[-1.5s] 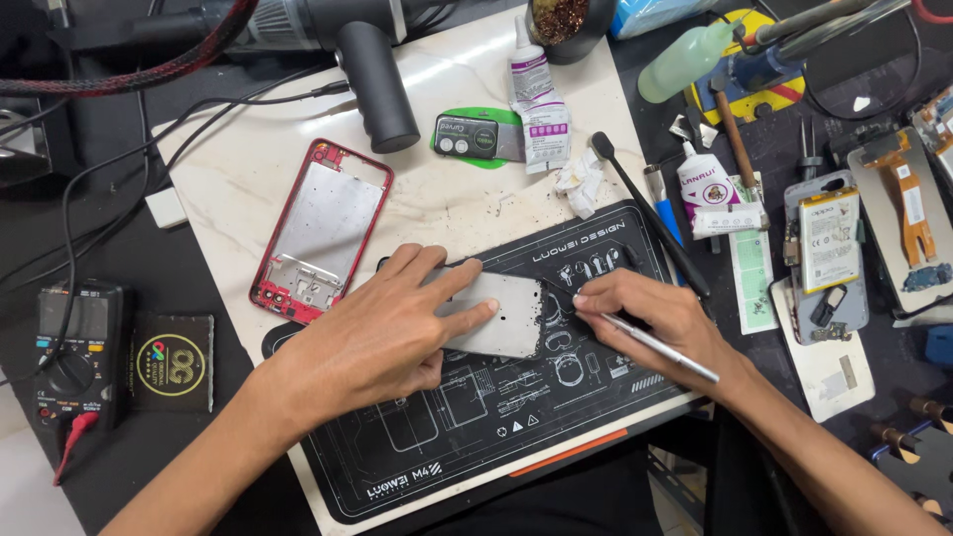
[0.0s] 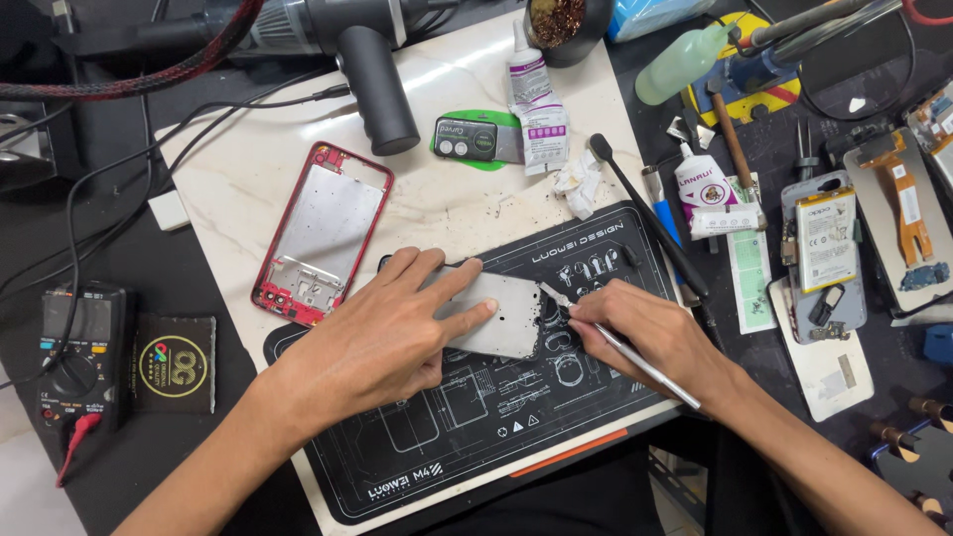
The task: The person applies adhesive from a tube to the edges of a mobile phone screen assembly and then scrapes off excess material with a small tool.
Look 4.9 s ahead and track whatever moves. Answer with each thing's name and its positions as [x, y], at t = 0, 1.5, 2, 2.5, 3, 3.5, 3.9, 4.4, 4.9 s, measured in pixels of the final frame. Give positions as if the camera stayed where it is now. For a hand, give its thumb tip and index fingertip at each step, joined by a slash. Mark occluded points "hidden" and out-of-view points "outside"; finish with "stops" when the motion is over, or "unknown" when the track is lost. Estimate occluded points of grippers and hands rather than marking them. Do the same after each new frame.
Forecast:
grey phone screen assembly: [474, 311] [471, 311] [472, 312] [463, 314] [466, 315] [458, 294] stops
silver craft knife: [621, 347] [622, 335] [613, 334] [592, 295] [597, 296] [634, 353] [611, 377] stops
left hand: [428, 354]/[488, 302] [425, 355]/[484, 300] [430, 357]/[488, 303] [438, 351]/[490, 295] [428, 364]/[492, 308] [465, 336]/[495, 293] stops
right hand: [576, 333]/[582, 316] [574, 328]/[578, 308] [561, 326]/[566, 309] [545, 298]/[549, 275] [556, 287]/[562, 276] [603, 336]/[592, 323] [579, 366]/[578, 346] stops

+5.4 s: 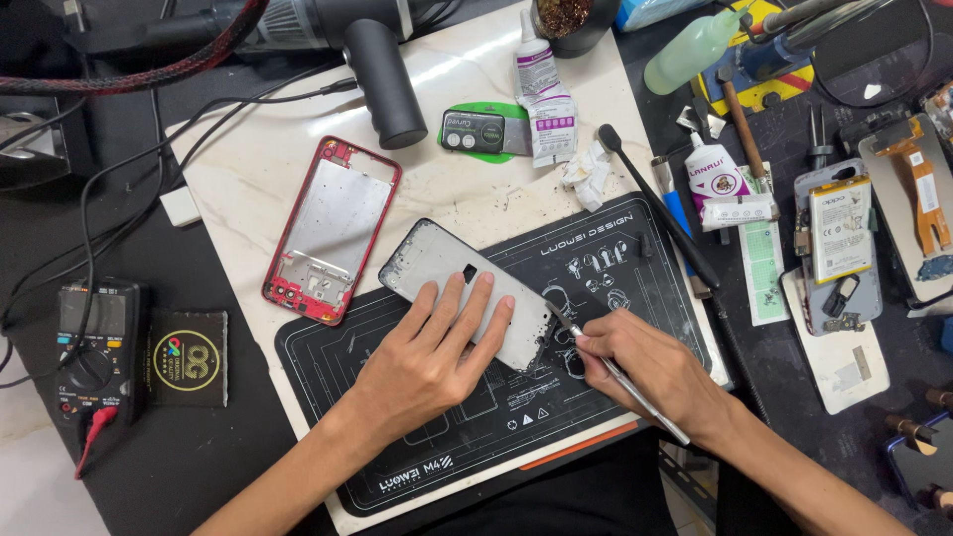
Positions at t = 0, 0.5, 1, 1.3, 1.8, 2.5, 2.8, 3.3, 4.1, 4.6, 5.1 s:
grey phone screen assembly: [466, 295] [466, 293] [462, 294] [462, 293] [465, 294] [534, 294] [594, 323] [581, 333] [532, 271] [531, 278] [542, 280]
silver craft knife: [618, 374] [623, 366] [590, 319] [581, 319] [581, 321] [604, 296] [604, 296] [604, 296] [604, 296] [604, 296] hidden
white and purple adhesive tube: [721, 186] [721, 186] [721, 186] [721, 186] [721, 186] [721, 186] [721, 186] [721, 186] [753, 167] [696, 209] [559, 316]
left hand: [480, 339]/[504, 298] [475, 341]/[501, 298] [474, 343]/[505, 300] [471, 344]/[504, 296] [472, 342]/[506, 297] [500, 368]/[535, 333] [560, 392]/[565, 341] [596, 267]/[613, 337] [505, 201]/[590, 244] [503, 210]/[587, 252] [508, 224]/[567, 241]
right hand: [580, 367]/[584, 344] [585, 353]/[593, 334] [550, 318]/[549, 288] [546, 314]/[544, 288] [548, 315]/[547, 290] [627, 303]/[611, 263] [655, 308]/[631, 284] [679, 290]/[667, 229] [807, 191]/[802, 190] [737, 255]/[719, 244] [566, 347]/[545, 287]

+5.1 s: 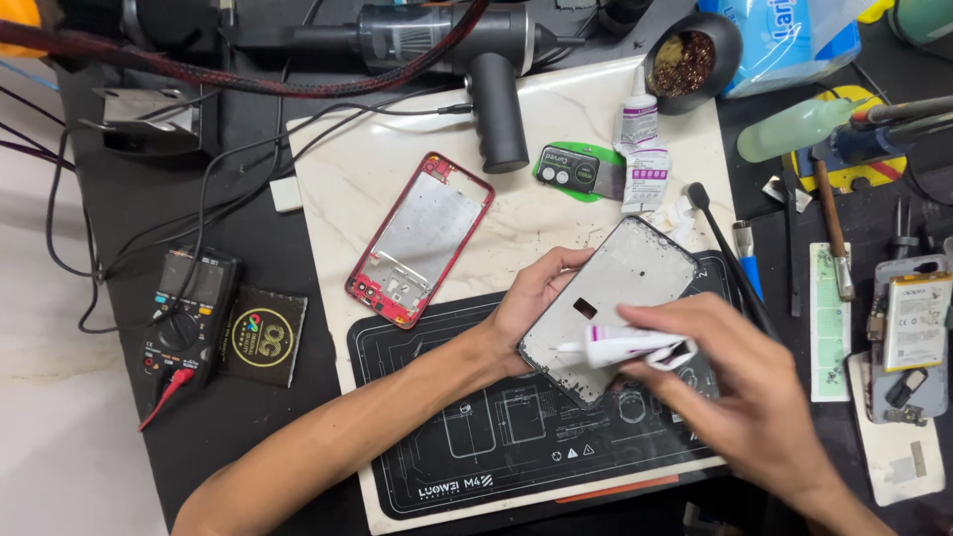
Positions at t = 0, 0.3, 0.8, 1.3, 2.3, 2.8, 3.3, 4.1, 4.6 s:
white and purple adhesive tube: [628, 347] [608, 360] [600, 364] stops
right hand: [637, 377]/[630, 316] [635, 381]/[605, 330] [617, 371]/[602, 333] [603, 376]/[595, 339] [611, 379]/[596, 340] [605, 374]/[599, 338] [597, 378]/[596, 341] [601, 375]/[600, 339] [605, 373]/[603, 338]

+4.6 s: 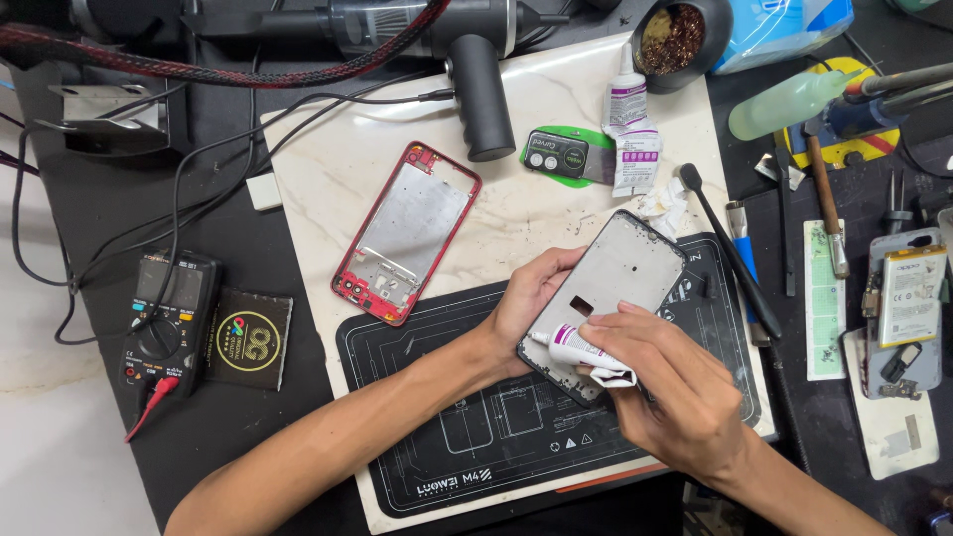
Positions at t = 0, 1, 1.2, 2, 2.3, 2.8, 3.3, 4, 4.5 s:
white and purple adhesive tube: [585, 353] [586, 351] [587, 350] [587, 349] [590, 345] [593, 343] [589, 347] [588, 348] [596, 337]
right hand: [593, 362]/[590, 328] [591, 362]/[591, 326] [593, 359]/[593, 325] [596, 356]/[594, 323] [600, 354]/[596, 319] [602, 350]/[597, 318] [595, 357]/[597, 322] [595, 359]/[594, 323] [609, 344]/[602, 310]

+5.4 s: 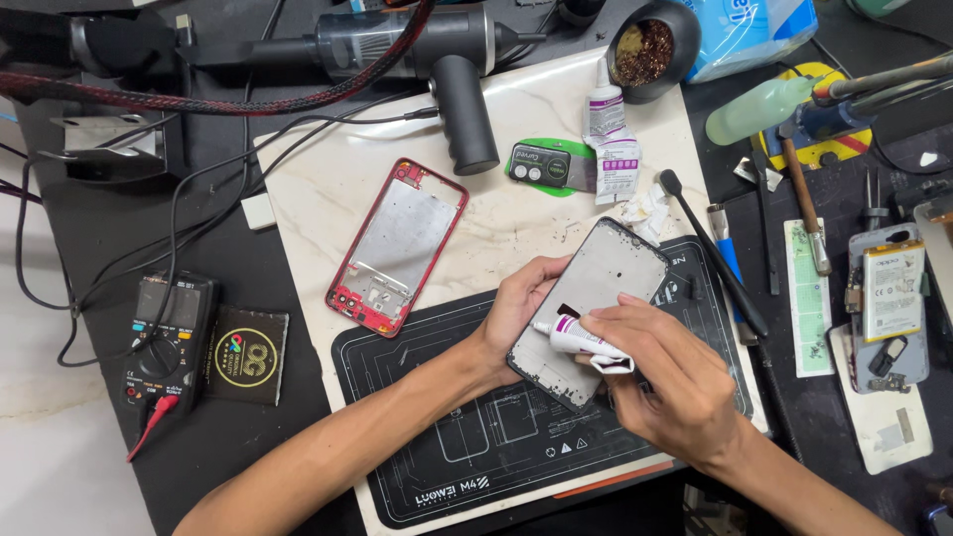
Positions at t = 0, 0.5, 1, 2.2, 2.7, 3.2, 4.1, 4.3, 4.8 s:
grey phone screen assembly: [588, 313] [586, 314] [587, 314] [586, 316] [586, 317] [584, 318] [584, 318] [585, 319] [571, 329]
white and purple adhesive tube: [585, 342] [587, 341] [585, 344] [590, 336] [593, 332] [591, 333] [589, 335] [599, 323] [667, 283]
left hand: [562, 259]/[613, 288] [561, 258]/[614, 286] [561, 257]/[614, 287] [558, 264]/[613, 285] [558, 264]/[615, 289] [559, 264]/[612, 284] [558, 263]/[610, 284] [559, 264]/[617, 291] [561, 235]/[642, 301]
right hand: [595, 350]/[590, 319] [596, 349]/[594, 316] [599, 355]/[592, 321] [596, 345]/[597, 312] [599, 339]/[600, 309] [597, 343]/[597, 309] [594, 347]/[595, 312] [608, 333]/[607, 302] [654, 306]/[673, 269]

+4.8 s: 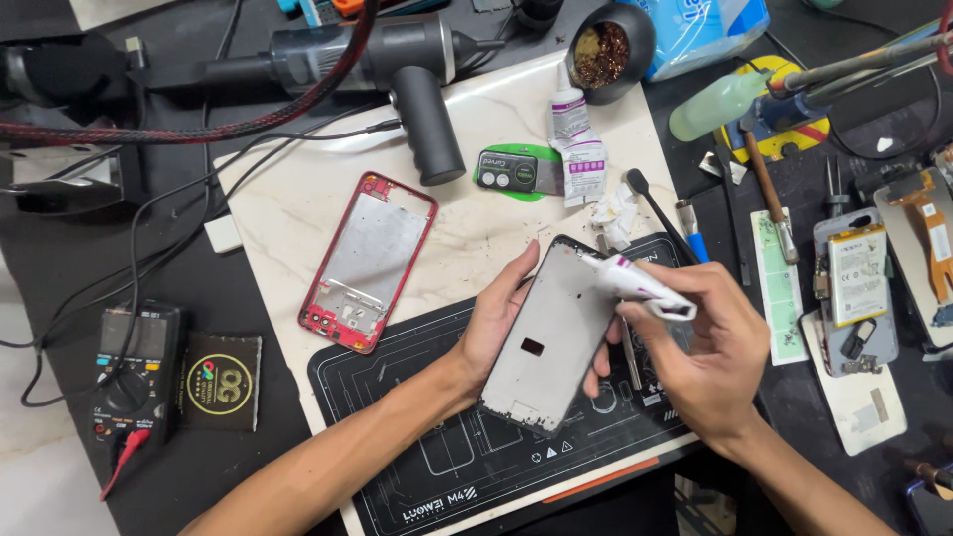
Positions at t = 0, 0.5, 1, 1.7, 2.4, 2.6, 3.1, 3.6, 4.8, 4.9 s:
white and purple adhesive tube: [640, 284] [622, 271] [618, 274] [616, 274] [614, 273] [613, 273] [612, 275] [610, 275] stops
right hand: [629, 308]/[645, 270] [616, 285]/[633, 247] [615, 287]/[629, 250] [612, 286]/[627, 250] [612, 288]/[626, 252] [610, 287]/[627, 253] [606, 287]/[626, 253] [603, 287]/[621, 255] stops

